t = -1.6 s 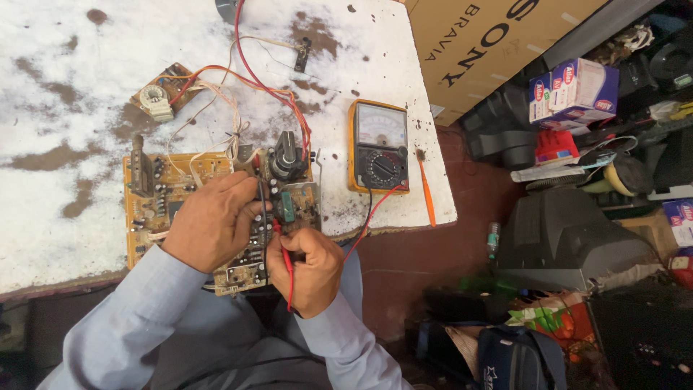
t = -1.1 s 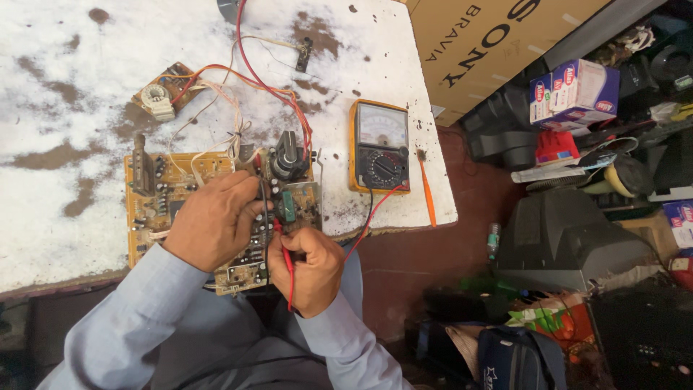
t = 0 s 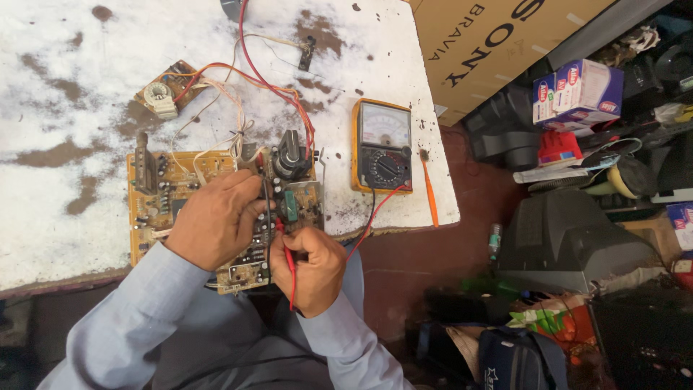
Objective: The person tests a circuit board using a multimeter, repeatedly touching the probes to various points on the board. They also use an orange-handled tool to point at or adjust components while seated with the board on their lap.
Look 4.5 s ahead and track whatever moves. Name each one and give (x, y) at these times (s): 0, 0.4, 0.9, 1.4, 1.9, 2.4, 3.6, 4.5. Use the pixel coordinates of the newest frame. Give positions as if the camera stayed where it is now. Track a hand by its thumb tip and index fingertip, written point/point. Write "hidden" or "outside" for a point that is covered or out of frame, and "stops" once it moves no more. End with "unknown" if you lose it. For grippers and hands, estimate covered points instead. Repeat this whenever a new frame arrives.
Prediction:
red multimeter probe: (285, 243) (285, 243) (288, 244) (301, 247) stops
black multimeter probe: (264, 187) (264, 188) (266, 187) (270, 181) (275, 189) (275, 191) (278, 196) (278, 205)
left hand: (264, 204)/(253, 201) (264, 204)/(253, 201) (268, 204)/(256, 198) (271, 202)/(256, 193) (271, 206)/(256, 203) (273, 208)/(259, 203) (275, 213)/(263, 208) (273, 219)/(268, 211)
right hand: (276, 235)/(292, 245) (276, 233)/(293, 246) (282, 231)/(295, 244) (293, 237)/(307, 250) (291, 235)/(304, 243) (286, 233)/(302, 243) stops

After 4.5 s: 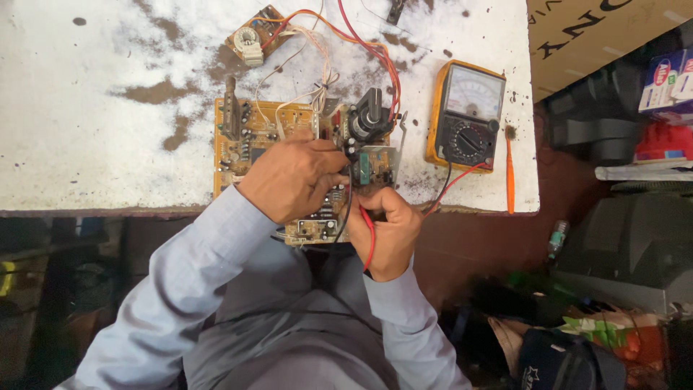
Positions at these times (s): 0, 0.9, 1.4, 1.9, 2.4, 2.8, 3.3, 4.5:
red multimeter probe: (362, 211) (362, 197) (360, 199) (359, 197) (360, 197) (360, 197) (365, 200) (356, 194)
right hand: (352, 195)/(362, 206) (356, 191)/(365, 201) (356, 193)/(360, 201) (352, 192)/(359, 204) (351, 192)/(360, 204) (352, 191)/(360, 205) (356, 192)/(361, 202) (360, 199)/(361, 187)

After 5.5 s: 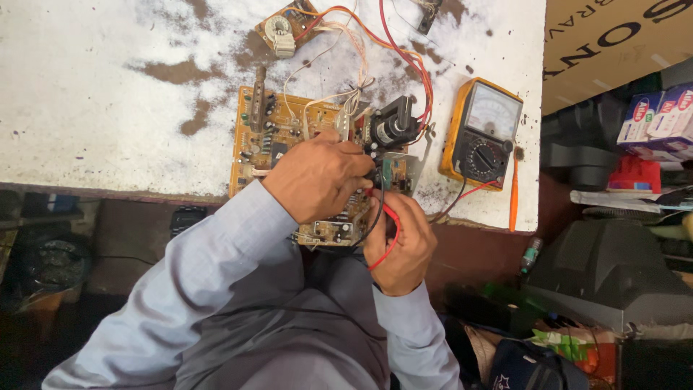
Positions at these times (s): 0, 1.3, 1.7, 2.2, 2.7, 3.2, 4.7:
black multimeter probe: (375, 172) (370, 170) (371, 169) (368, 168) (362, 169) stops

